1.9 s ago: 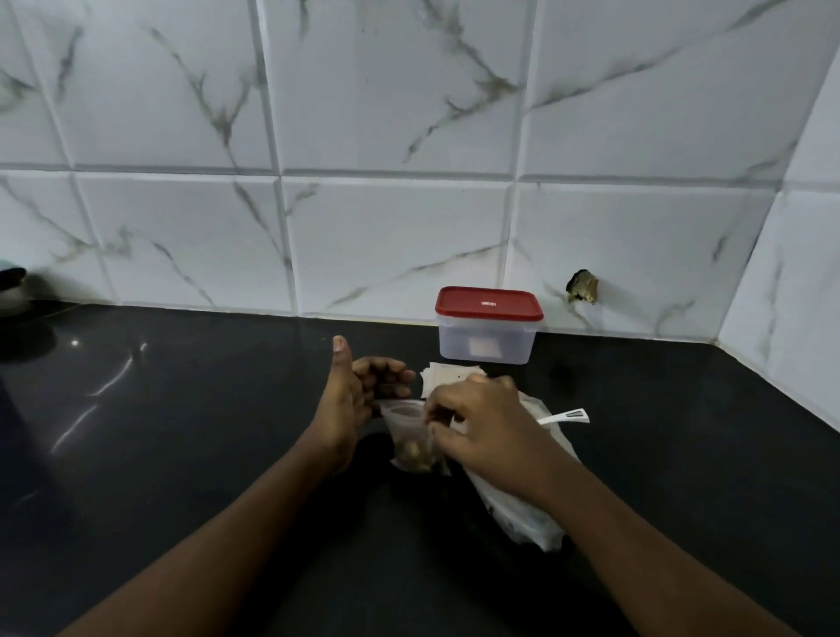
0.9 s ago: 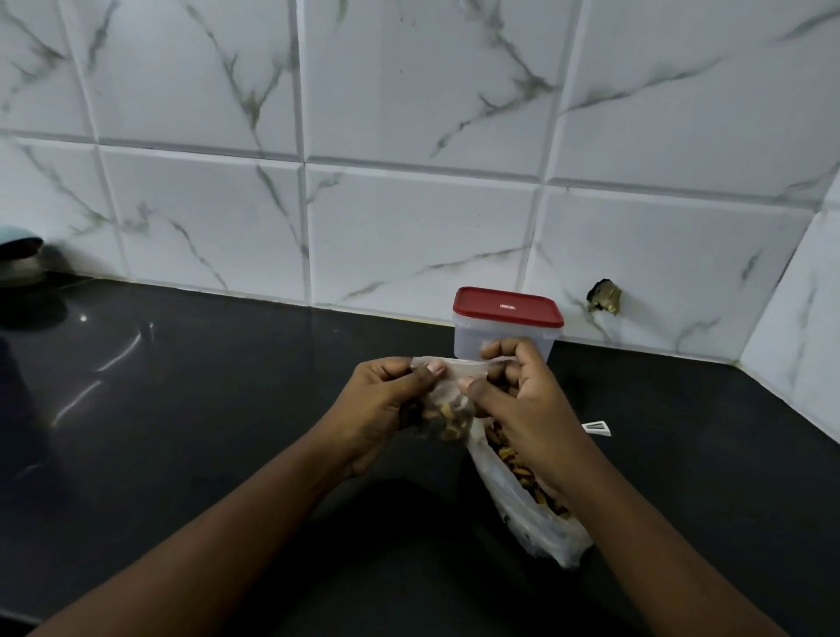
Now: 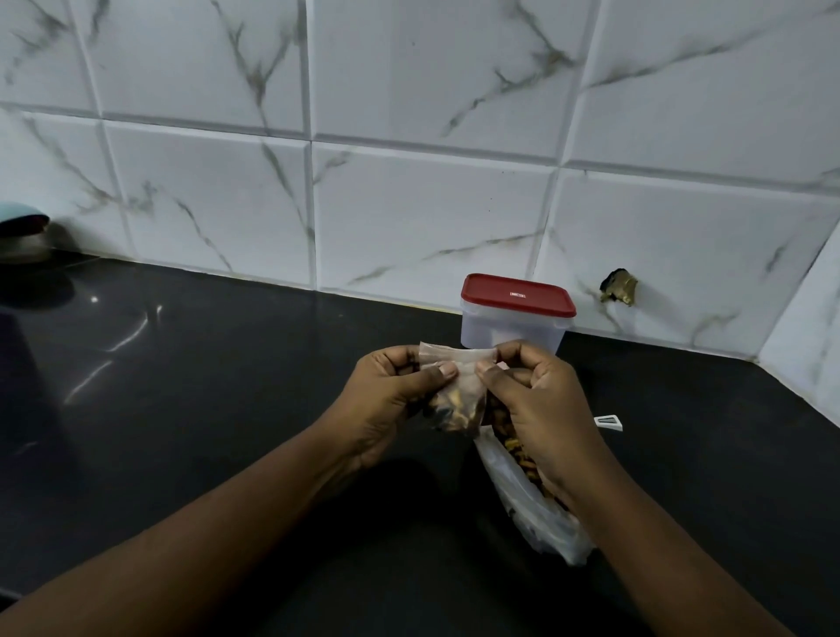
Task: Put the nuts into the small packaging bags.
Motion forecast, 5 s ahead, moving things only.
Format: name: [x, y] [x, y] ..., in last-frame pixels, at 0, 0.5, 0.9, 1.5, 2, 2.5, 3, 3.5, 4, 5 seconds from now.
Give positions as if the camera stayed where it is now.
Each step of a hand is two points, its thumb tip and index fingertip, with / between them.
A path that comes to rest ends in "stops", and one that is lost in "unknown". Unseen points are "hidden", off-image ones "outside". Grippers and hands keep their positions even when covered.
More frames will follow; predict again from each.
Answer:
small translucent packaging bag: [457, 390] [456, 392] [459, 398] [467, 408] [467, 413] [465, 417] [458, 415] [459, 409] [420, 388] [353, 363]
left hand: [452, 373]/[457, 361] [445, 363]/[455, 365] [449, 368]/[458, 363] [461, 378]/[469, 371] [454, 374]/[448, 381] [461, 380]/[460, 384] [452, 375]/[455, 381] [440, 367]/[445, 372] [403, 350]/[411, 349] [446, 385]/[478, 345]
right hand: [484, 365]/[480, 365] [492, 368]/[487, 374] [486, 371]/[480, 381] [477, 366]/[473, 380] [483, 373]/[476, 382] [472, 372]/[467, 379] [471, 375]/[470, 384] [486, 371]/[486, 386] [503, 363]/[495, 373] [549, 347]/[544, 358]

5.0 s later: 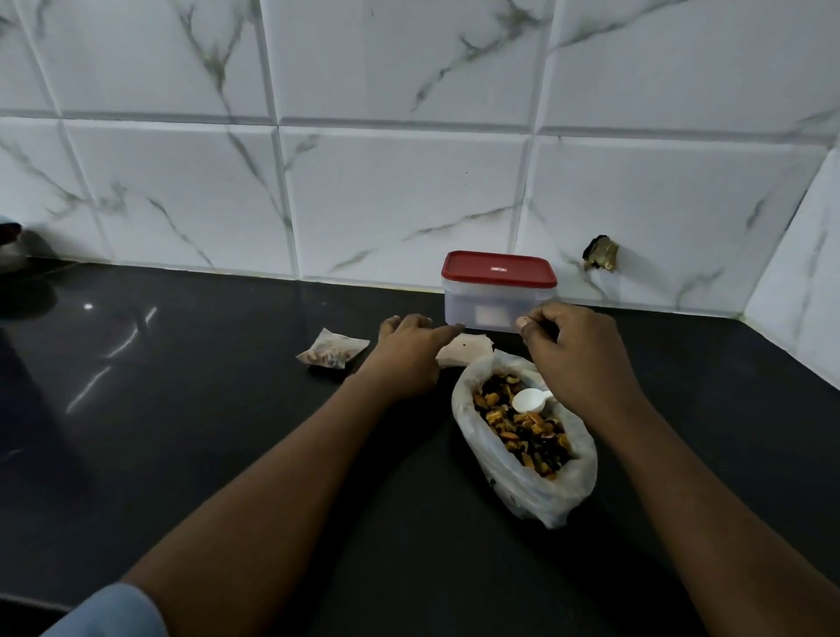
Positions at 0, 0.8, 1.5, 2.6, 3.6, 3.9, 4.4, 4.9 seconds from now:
small translucent packaging bag: [463, 348] [486, 307] [477, 309] [468, 315] [492, 293] [491, 295] [488, 300] [482, 306]
left hand: [430, 364]/[460, 323] [466, 303]/[464, 272] [481, 311]/[468, 285] [425, 283]/[428, 280] [444, 315]/[439, 285] [443, 313]/[435, 282] [449, 314]/[435, 278] [438, 285]/[452, 307]
right hand: [524, 319]/[521, 330] [480, 333]/[485, 308] [494, 322]/[494, 299] [496, 325]/[501, 294] [528, 300]/[531, 282] [526, 300]/[531, 283] [519, 307]/[522, 293] [512, 312]/[516, 294]

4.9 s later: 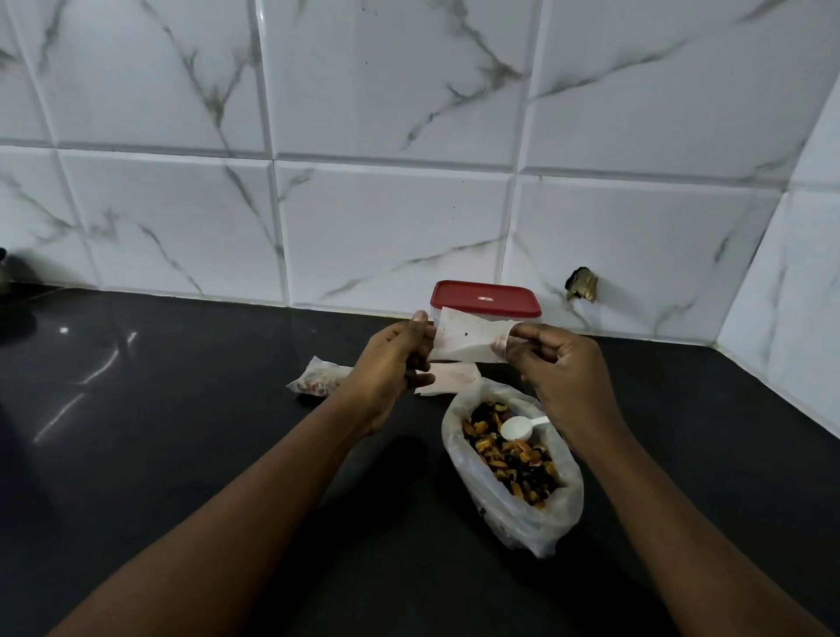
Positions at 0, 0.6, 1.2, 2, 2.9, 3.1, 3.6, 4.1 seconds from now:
small translucent packaging bag: [470, 336] [456, 358] [431, 355] [428, 377] [445, 389] [448, 389] [435, 383] [434, 390]
white plastic measuring spoon: [526, 426] [526, 426] [530, 425] [490, 410] [516, 409] [509, 388] [449, 398] [502, 415]
left hand: [428, 315]/[441, 337] [452, 343]/[450, 277] [463, 372]/[450, 348] [449, 392]/[443, 374] [473, 417]/[464, 380] [476, 416]/[463, 376] [467, 409]/[449, 384] [452, 411]/[447, 379]
right hand: [499, 342]/[502, 325] [480, 361]/[481, 345] [544, 422]/[553, 418] [515, 411]/[493, 406] [535, 402]/[524, 407] [530, 388]/[517, 389] [475, 404]/[457, 392] [517, 416]/[499, 413]

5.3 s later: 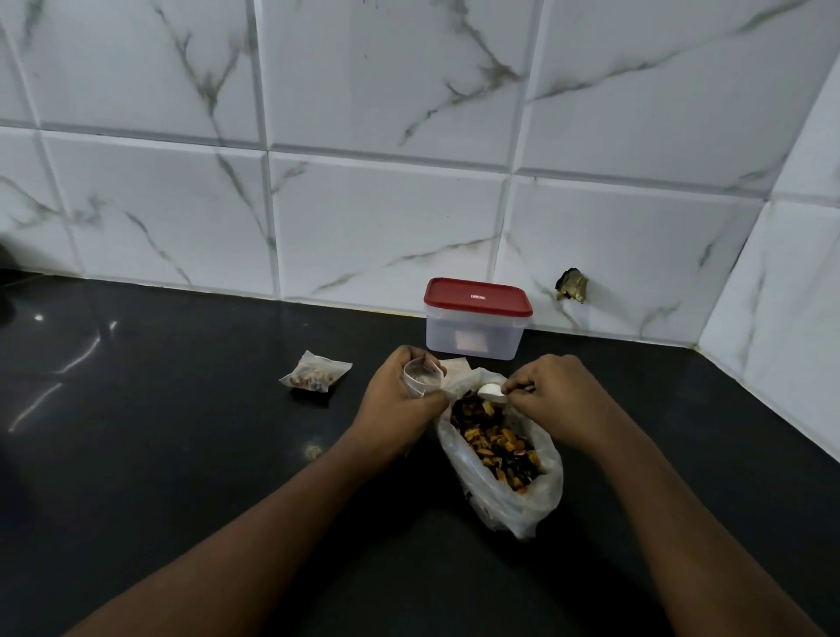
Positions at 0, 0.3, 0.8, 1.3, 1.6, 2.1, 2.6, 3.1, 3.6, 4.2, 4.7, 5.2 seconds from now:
small translucent packaging bag: [423, 378] [426, 382] [431, 389] [435, 389] [431, 398] [428, 386] stops
white plastic measuring spoon: [500, 391] [506, 408] [504, 404] [480, 369] [450, 387] [485, 402] [503, 403] [503, 406] [478, 369] [486, 399] [503, 407] [508, 394]
right hand: [512, 396]/[495, 395] [513, 399]/[502, 408] [521, 400]/[510, 404] [505, 372]/[490, 370] [474, 394]/[458, 383] [498, 404]/[480, 401] [513, 399]/[498, 405] [517, 395]/[507, 402] [503, 376]/[488, 371] [502, 402]/[482, 396] [509, 400]/[499, 409] [527, 386]/[514, 391]

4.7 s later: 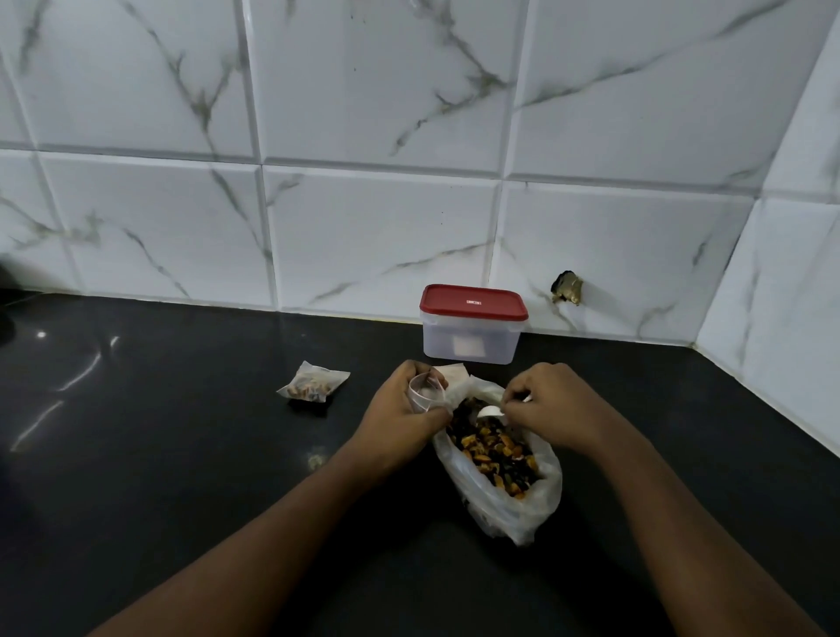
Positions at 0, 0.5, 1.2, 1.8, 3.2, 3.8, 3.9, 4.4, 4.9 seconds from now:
white plastic measuring spoon: [500, 412] [505, 399] [474, 379] [470, 409] [482, 374] [489, 405] [481, 410] [497, 414] [491, 380]
right hand: [506, 405]/[496, 414] [524, 390]/[510, 396] [494, 381]/[479, 377] [490, 412]/[465, 407] [503, 378]/[489, 374] [500, 402]/[483, 400] [493, 411]/[475, 408] [509, 401]/[499, 411] [511, 375]/[495, 378]

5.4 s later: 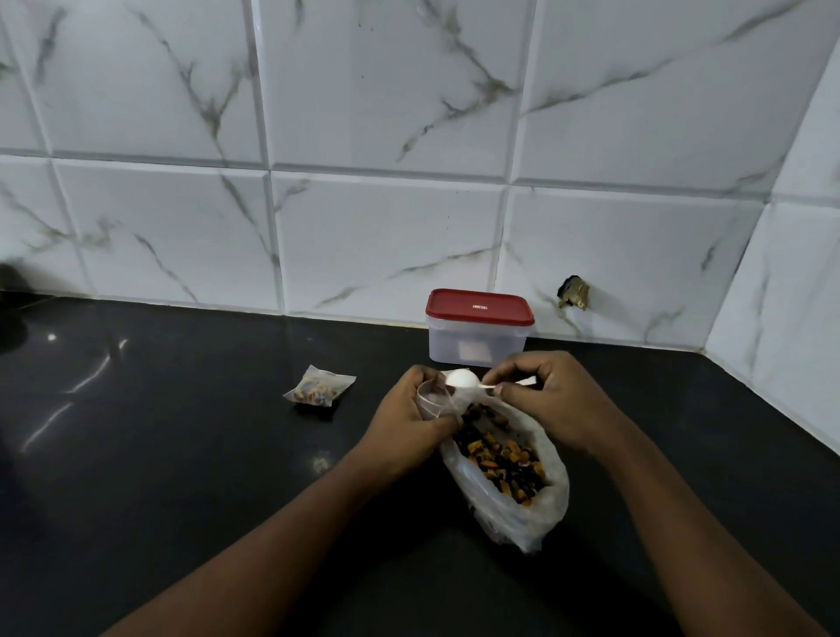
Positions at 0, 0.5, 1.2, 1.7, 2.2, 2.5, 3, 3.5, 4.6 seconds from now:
white plastic measuring spoon: [478, 384] [507, 422] [511, 408] [452, 406] [478, 418] [479, 415] [500, 422] [500, 398] [499, 409]
right hand: [496, 387]/[482, 383] [512, 409]/[504, 421] [527, 402]/[514, 407] [470, 409]/[456, 401] [494, 423]/[474, 417] [499, 417]/[477, 413] [513, 406]/[505, 420] [518, 394]/[504, 397] [509, 408]/[495, 411]

